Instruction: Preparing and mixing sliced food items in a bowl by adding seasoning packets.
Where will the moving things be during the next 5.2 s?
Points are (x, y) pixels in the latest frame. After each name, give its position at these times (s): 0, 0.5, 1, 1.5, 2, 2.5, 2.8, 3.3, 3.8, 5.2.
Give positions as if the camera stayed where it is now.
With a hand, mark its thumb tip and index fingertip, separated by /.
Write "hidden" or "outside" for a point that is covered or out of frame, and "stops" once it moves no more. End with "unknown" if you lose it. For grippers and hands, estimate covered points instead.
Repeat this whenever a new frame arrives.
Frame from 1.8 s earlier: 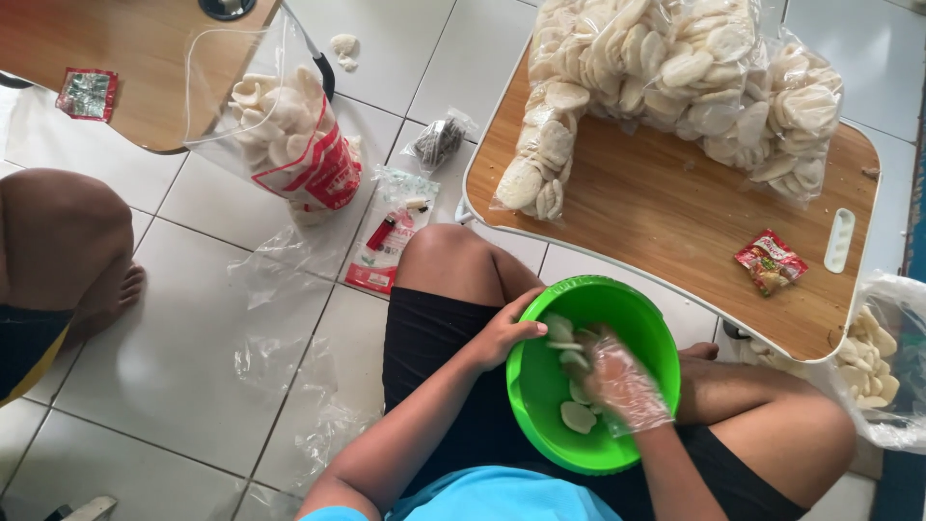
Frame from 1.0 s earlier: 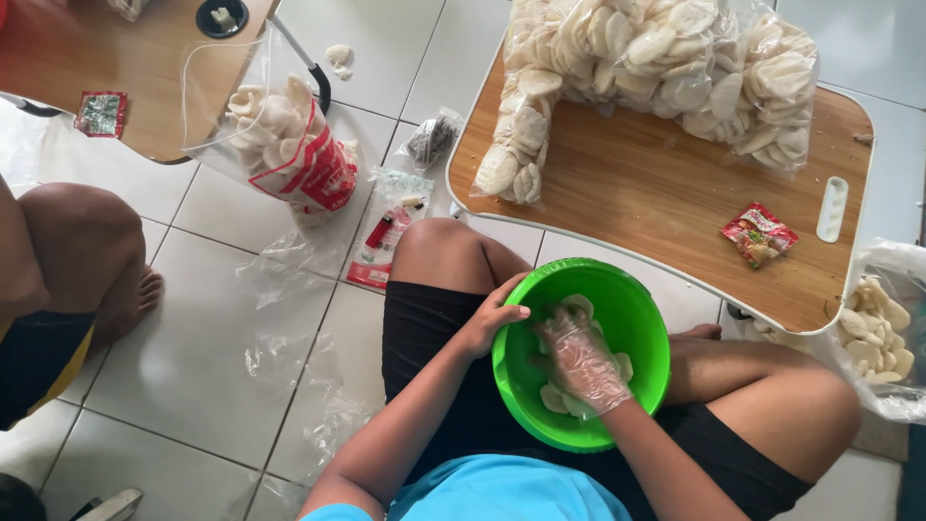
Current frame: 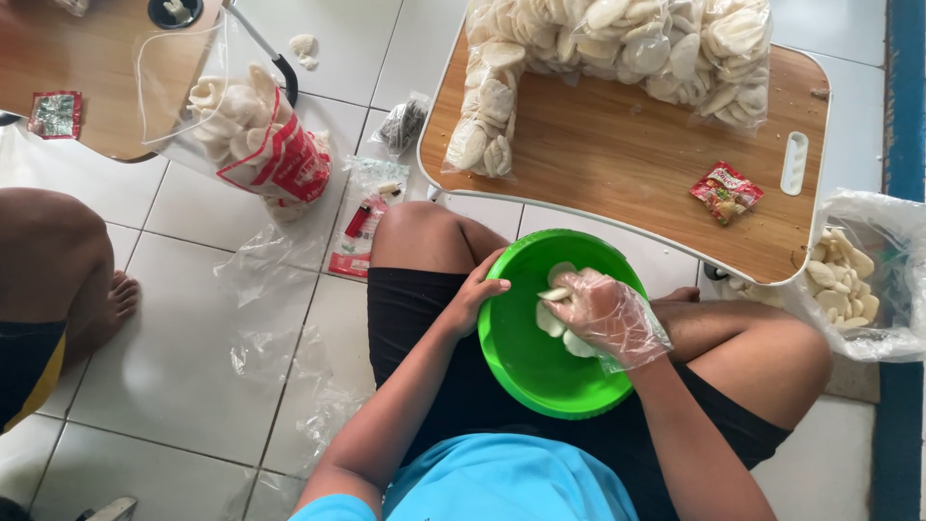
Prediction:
batch of round white slices: (564, 310) (547, 328) (557, 354) (544, 299) (540, 321) (567, 340) (552, 322) (552, 312) (557, 324) (554, 334)
right hand: (548, 300)/(554, 294) (520, 372)/(518, 290) (591, 329)/(555, 309) (561, 324)/(551, 291) (521, 360)/(516, 297) (567, 351)/(568, 285) (561, 331)/(563, 279) (511, 338)/(535, 266) (570, 299)/(575, 285) (551, 327)/(553, 296)

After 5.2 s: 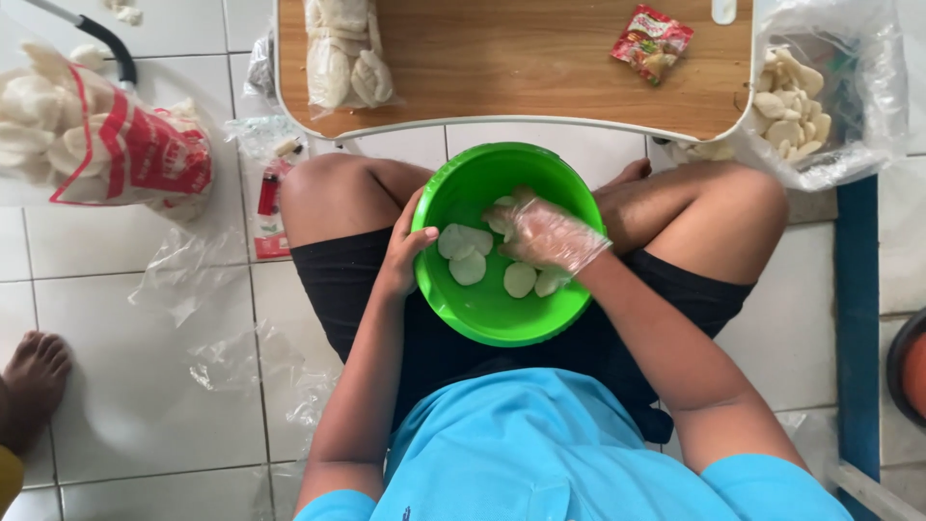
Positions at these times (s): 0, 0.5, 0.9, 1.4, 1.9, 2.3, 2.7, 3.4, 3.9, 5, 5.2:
batch of round white slices: (499, 253) (489, 249) (481, 245) (487, 254) (485, 266) (480, 260) (486, 266) (490, 264) (471, 249) (482, 256) (486, 260)
right hand: (493, 247)/(488, 212) (518, 300)/(490, 224) (485, 234)/(485, 196) (490, 230)/(477, 208) (480, 241)/(505, 217) (483, 257)/(462, 198) (494, 246)/(475, 228) (503, 282)/(488, 226) (458, 236)/(477, 224) (494, 221)/(484, 206) (494, 231)/(483, 223)

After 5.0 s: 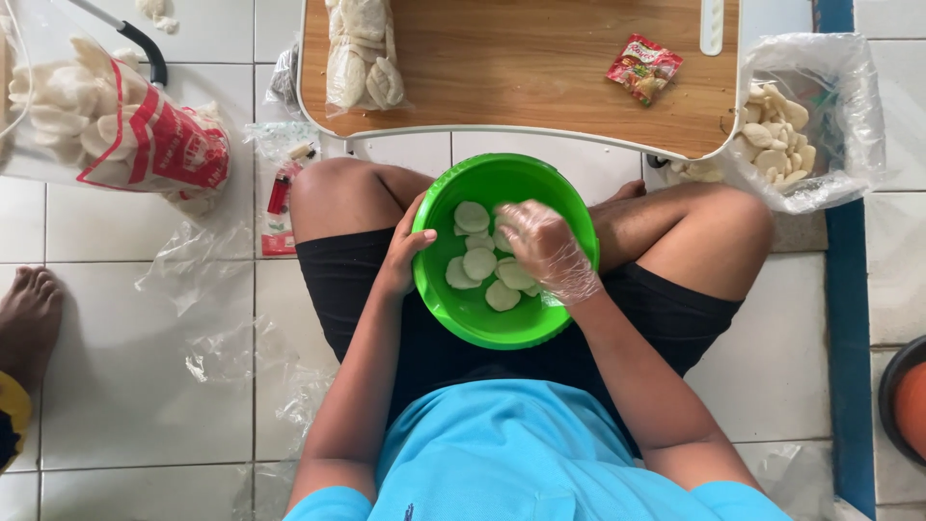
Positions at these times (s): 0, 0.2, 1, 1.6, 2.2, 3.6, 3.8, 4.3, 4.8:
green plastic bowl: (505, 250) (509, 254) (531, 226) (546, 164) (565, 139) (562, 199) (573, 179) (566, 178) (567, 189)
batch of round white slices: (489, 258) (493, 258) (523, 214) (536, 147) (573, 76) (553, 197) (575, 131) (575, 130) (571, 165)
left hand: (434, 234)/(440, 186) (437, 245)/(442, 188) (424, 284)/(399, 189) (407, 245)/(374, 139) (443, 176)/(419, 111) (442, 201)/(446, 153) (442, 220)/(426, 153) (437, 252)/(425, 158) (433, 261)/(405, 165)
right hand: (501, 225)/(493, 210) (502, 231)/(492, 223) (675, 216)/(668, 185) (719, 166)/(716, 125) (744, 145)/(744, 95) (712, 173)/(702, 138) (747, 177)/(751, 124) (750, 183)/(754, 126) (712, 182)/(744, 175)

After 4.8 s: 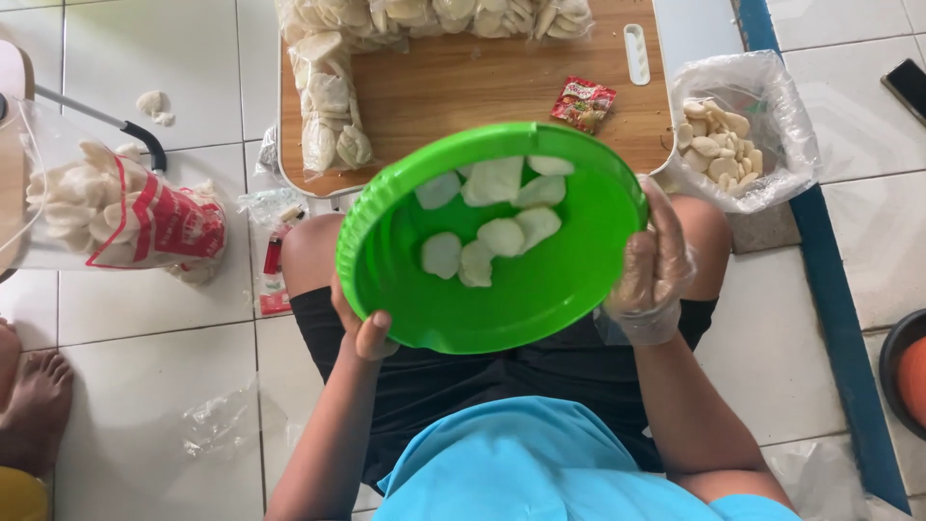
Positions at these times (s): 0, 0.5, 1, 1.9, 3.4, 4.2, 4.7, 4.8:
green plastic bowl: (492, 237) (486, 297) (484, 304) (500, 292) (492, 287) (486, 286) (486, 294) (477, 301)
batch of round white slices: (492, 217) (469, 313) (479, 294) (483, 298) (470, 311) (473, 307) (481, 306) (482, 302)
left hand: (386, 313)/(350, 232) (430, 325)/(424, 270) (423, 321)/(427, 290) (429, 306)/(438, 266) (417, 291)/(430, 256) (410, 292)/(421, 251) (411, 288)/(416, 260) (396, 284)/(402, 272)
right hand: (622, 216)/(631, 212) (455, 348)/(451, 254) (490, 269)/(491, 282) (443, 300)/(469, 296) (495, 340)/(431, 281) (467, 271)/(453, 265) (514, 343)/(452, 288) (491, 295)/(475, 291)

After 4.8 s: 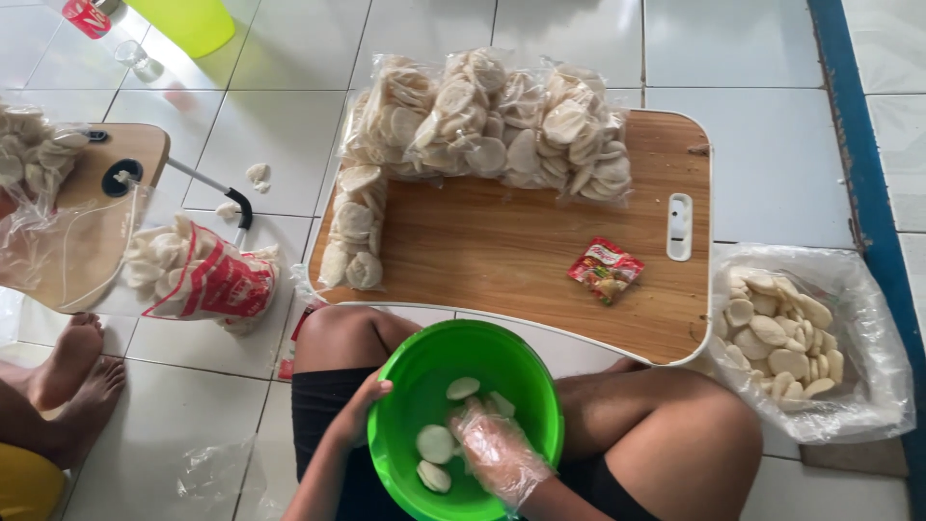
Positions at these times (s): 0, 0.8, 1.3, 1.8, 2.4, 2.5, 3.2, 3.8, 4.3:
green plastic bowl: (466, 421) (446, 422) (459, 421) (473, 415) (471, 413) (475, 409) (473, 405) (478, 408) (461, 418)
batch of round white slices: (453, 434) (453, 443) (453, 439) (437, 451) (432, 429) (434, 426) (429, 428) (440, 416) (432, 425)
left hand: (385, 387)/(404, 370) (368, 376)/(384, 389) (380, 378)/(399, 387) (396, 388)/(419, 358) (395, 382)/(421, 345) (397, 375)/(423, 351) (393, 379)/(421, 348) (398, 371)/(423, 350) (393, 375)/(408, 377)
right hand: (463, 431)/(451, 419) (470, 448)/(458, 442) (462, 435)/(458, 409) (447, 428)/(452, 385) (465, 413)/(467, 383) (461, 419)/(471, 384) (458, 428)/(467, 394) (468, 436)/(453, 384) (474, 430)/(472, 362)

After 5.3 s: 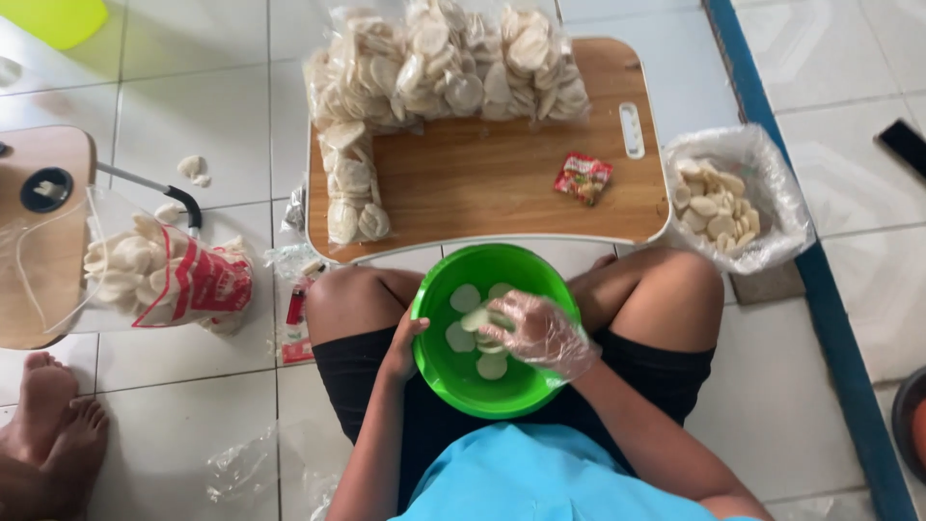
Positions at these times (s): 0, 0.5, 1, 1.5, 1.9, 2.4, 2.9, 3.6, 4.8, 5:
green plastic bowl: (496, 330) (500, 339) (507, 238) (553, 190) stops
red seasoning packet: (583, 178) (583, 171) (638, 160) (614, 186) (546, 201) (562, 181) (550, 181) (552, 158) stops
batch of round white slices: (483, 329) (503, 331) (504, 251) (553, 222) stops
left hand: (428, 323)/(437, 292) (426, 362)/(426, 300) (437, 266)/(410, 225) (544, 225)/(538, 194) (538, 210)/(533, 202) (554, 217)/(539, 210) (537, 200)/(545, 185) (529, 192)/(532, 185) (524, 192)/(525, 183) (528, 190)/(528, 178)
right hand: (483, 329)/(491, 308) (573, 176)/(612, 170) (636, 163)/(656, 150) (606, 194)/(637, 172) (559, 230)/(569, 217) (568, 200)/(591, 202) (545, 217)/(560, 202) (576, 166)/(592, 164) (571, 166)/(587, 161) (571, 163)/(580, 155)

